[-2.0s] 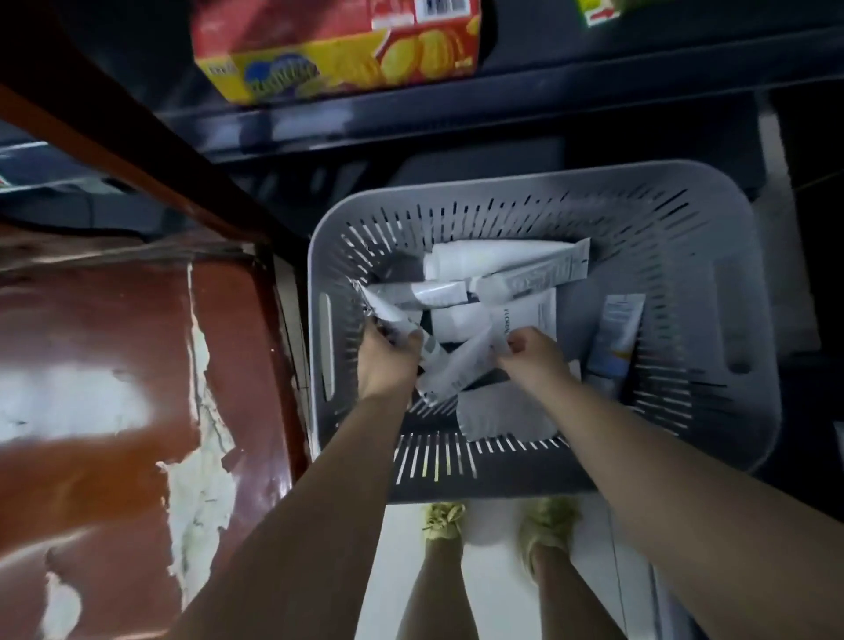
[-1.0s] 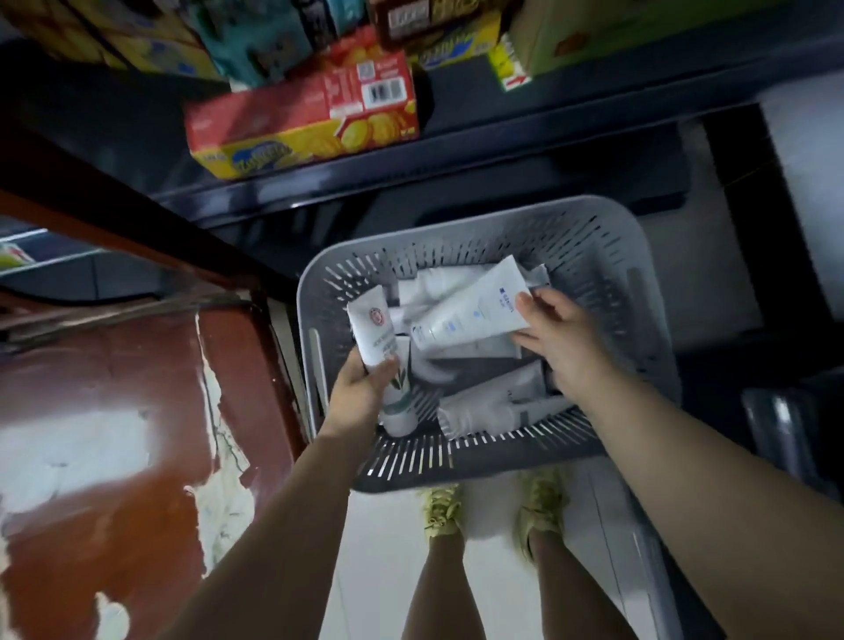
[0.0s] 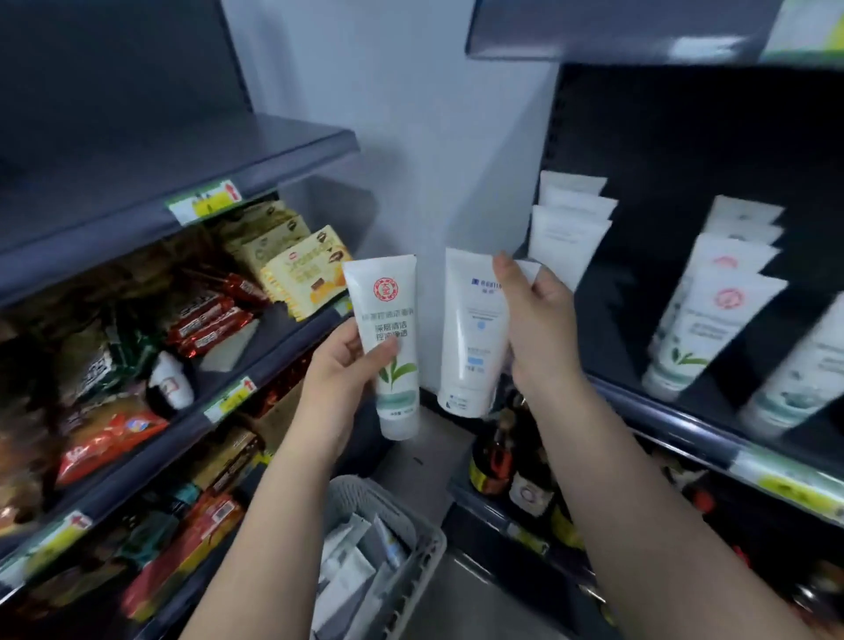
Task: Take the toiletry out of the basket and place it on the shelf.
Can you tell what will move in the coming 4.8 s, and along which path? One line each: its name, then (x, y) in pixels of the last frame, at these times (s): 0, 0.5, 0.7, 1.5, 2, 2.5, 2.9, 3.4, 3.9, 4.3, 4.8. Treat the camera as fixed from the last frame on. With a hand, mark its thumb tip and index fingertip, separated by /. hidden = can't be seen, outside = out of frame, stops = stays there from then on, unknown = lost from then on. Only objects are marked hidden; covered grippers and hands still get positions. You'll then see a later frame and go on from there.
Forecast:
white tube with red logo and green leaf: (389, 346) (754, 410) outside outside outside outside outside outside outside outside outside
short white tube with blue logo: (475, 333) outside outside outside outside outside stops
left hand: (397, 346)/(402, 319) (733, 403)/(755, 382) outside outside outside outside outside outside outside (834, 275)/(817, 268) outside
right hand: (492, 256)/(490, 278) outside outside outside outside outside outside outside outside outside outside

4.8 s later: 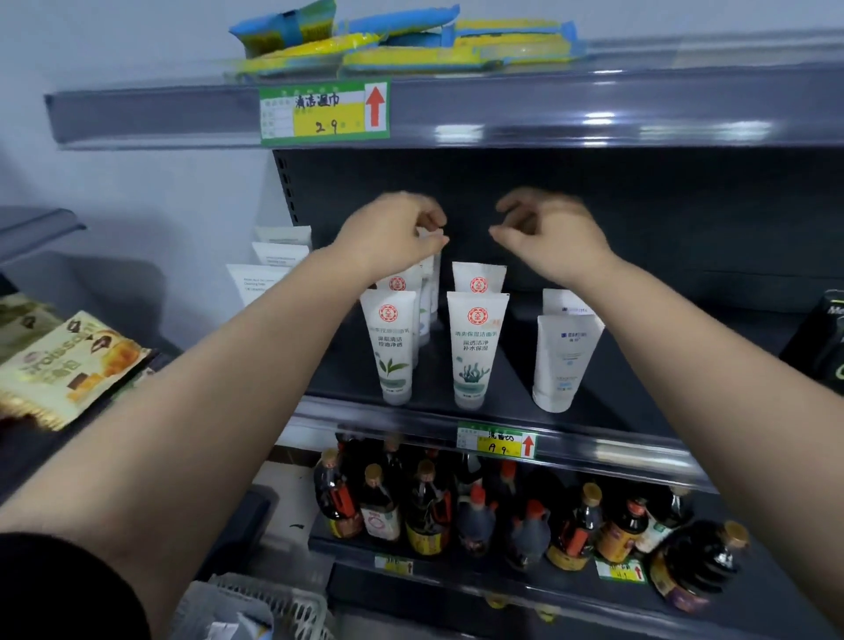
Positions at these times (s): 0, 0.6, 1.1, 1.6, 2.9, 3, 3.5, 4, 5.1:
large white FLORAL tube: hidden hidden outside outside outside outside outside outside (342, 493)
white tube with red logo and green leaf: hidden hidden hidden hidden outside outside outside (60, 582) (434, 528)
left hand: (445, 234)/(443, 222) (16, 562)/outside outside outside outside outside outside outside (345, 501)/(350, 495)
right hand: (491, 226)/(494, 210) (83, 535)/(62, 470) outside outside outside outside outside (15, 593)/(26, 582) (429, 462)/(426, 439)

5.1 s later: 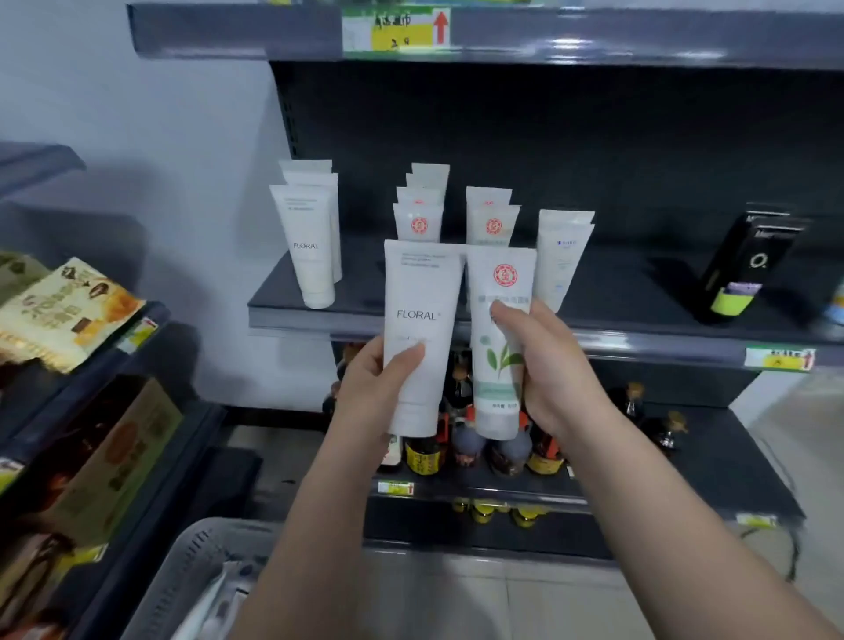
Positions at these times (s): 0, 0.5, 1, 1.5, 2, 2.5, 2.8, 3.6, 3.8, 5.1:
large white FLORAL tube: (419, 335) (420, 232) (352, 200) (361, 171) (375, 159) (373, 157) (374, 156) (375, 138) (365, 136) (319, 160)
white tube with red logo and green leaf: (498, 340) (546, 228) (507, 156) (540, 125) (494, 149) (478, 179) (482, 183) (461, 188) (461, 188) hidden
left hand: (419, 344)/(424, 338) (421, 239)/(422, 231) (354, 208)/(356, 196) (364, 178)/(362, 167) (378, 172)/(375, 159) (378, 171)/(371, 157) (378, 169)/(373, 156) (381, 152)/(377, 141) (323, 104)/(323, 91) (282, 165)/(287, 163)
right hand: (487, 304)/(478, 296) (537, 193)/(530, 188) (510, 128)/(511, 135) (548, 104)/(552, 107) (485, 152)/(488, 138) (478, 197)/(484, 191) (484, 199)/(484, 195) (373, 94)/(377, 71) (369, 100)/(370, 76) (323, 173)/(326, 166)

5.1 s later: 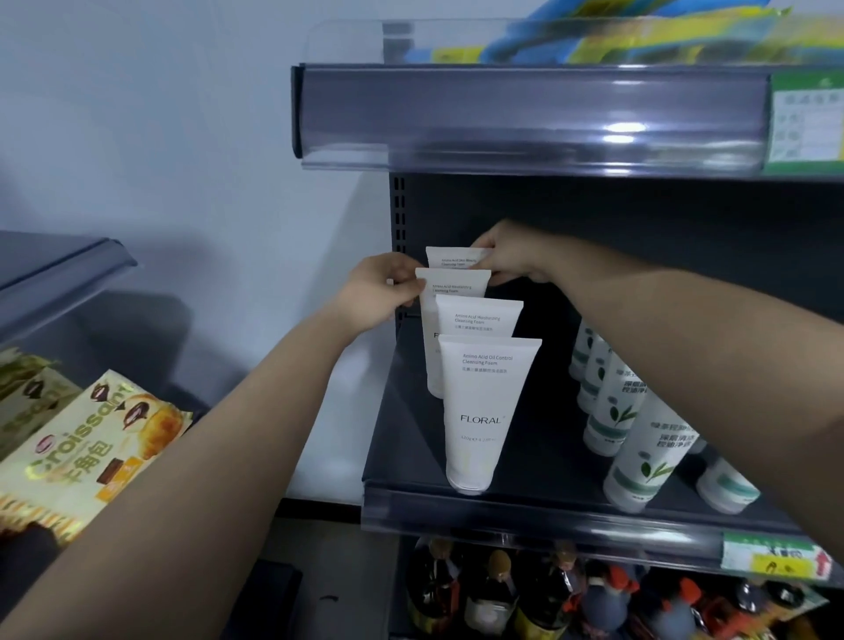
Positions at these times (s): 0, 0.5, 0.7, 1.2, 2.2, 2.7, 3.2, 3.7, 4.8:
left hand: (421, 277)/(427, 272) (394, 297)/(391, 281) (376, 310)/(361, 278) outside/(164, 604) outside outside outside outside outside
right hand: (462, 278)/(457, 264) (483, 241)/(472, 228) (468, 230)/(454, 215) (350, 623)/(277, 539) outside outside outside outside (485, 625)/outside

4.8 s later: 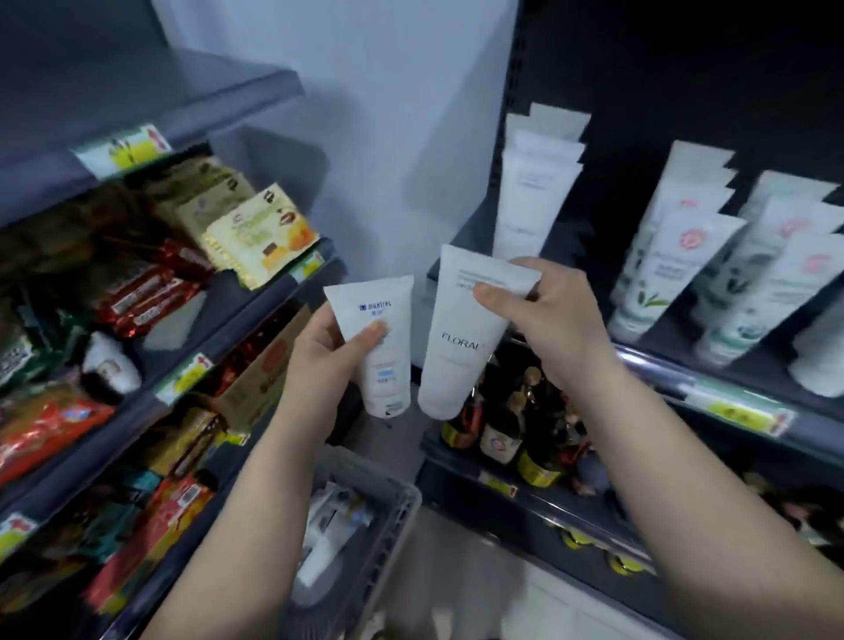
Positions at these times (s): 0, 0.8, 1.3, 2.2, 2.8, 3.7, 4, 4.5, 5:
short white tube with blue logo: (378, 346) (507, 228) (512, 200) (699, 173) outside outside outside outside outside
large white FLORAL tube: (466, 333) (630, 191) (599, 234) (639, 297) stops
left hand: (386, 327)/(380, 303) (520, 204)/(525, 173) (522, 183)/(529, 153) (727, 148)/(748, 95) outside outside outside outside outside
right hand: (472, 287)/(478, 281) (642, 141)/(654, 135) (610, 190)/(617, 180) (828, 125)/(829, 108) outside outside outside outside outside

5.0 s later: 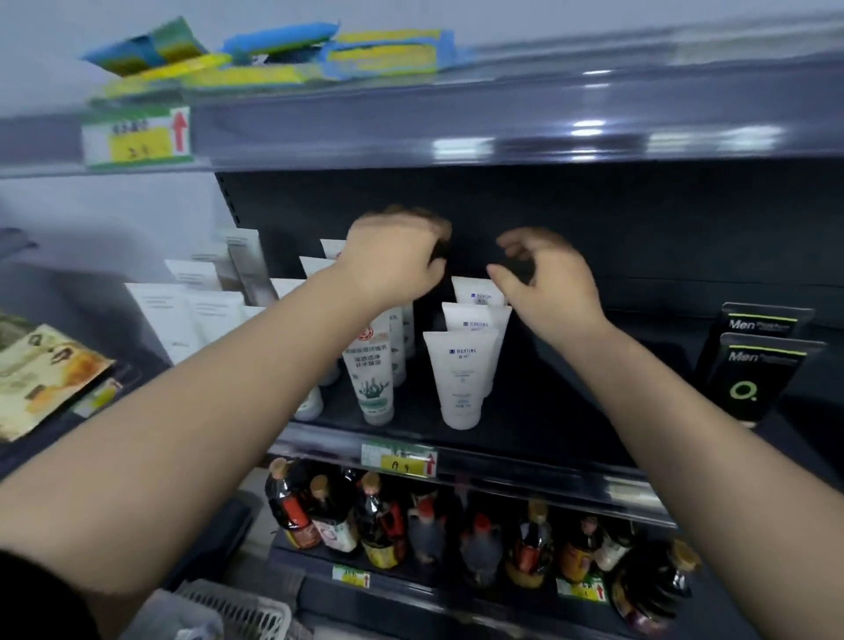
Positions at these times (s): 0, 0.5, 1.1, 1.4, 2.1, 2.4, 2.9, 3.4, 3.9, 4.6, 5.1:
large white FLORAL tube: hidden hidden outside outside outside outside outside outside (32, 618) (77, 503) (68, 507)
left hand: (440, 250)/(442, 230) (139, 469)/(129, 428) outside outside outside outside outside outside outside outside/(30, 504) outside/(37, 455)
right hand: (491, 262)/(495, 239) (225, 433)/(216, 374) outside outside outside outside outside outside (18, 615)/(39, 596) (62, 456)/(63, 450) (50, 443)/(49, 416)

